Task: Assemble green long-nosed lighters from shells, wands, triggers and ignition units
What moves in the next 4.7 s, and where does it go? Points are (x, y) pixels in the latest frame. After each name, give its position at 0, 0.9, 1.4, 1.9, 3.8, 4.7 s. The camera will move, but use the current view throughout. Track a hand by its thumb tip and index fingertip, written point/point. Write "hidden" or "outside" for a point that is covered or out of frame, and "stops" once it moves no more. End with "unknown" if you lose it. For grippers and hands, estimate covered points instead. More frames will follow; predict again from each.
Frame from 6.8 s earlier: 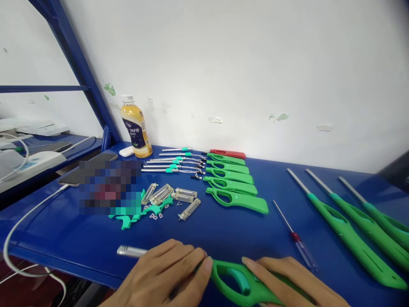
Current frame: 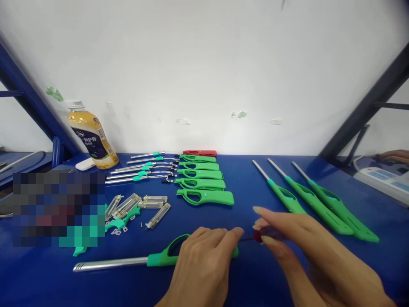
red-handled screwdriver: (258, 235) (241, 221) (241, 227) (241, 225) (242, 220) (242, 223)
left hand: (227, 239)/(244, 231) (206, 250)/(218, 240) stops
right hand: (268, 231)/(254, 214) (244, 216)/(232, 198) (253, 218)/(236, 204) (243, 223)/(234, 211) (248, 216)/(236, 194) (248, 219)/(237, 201)

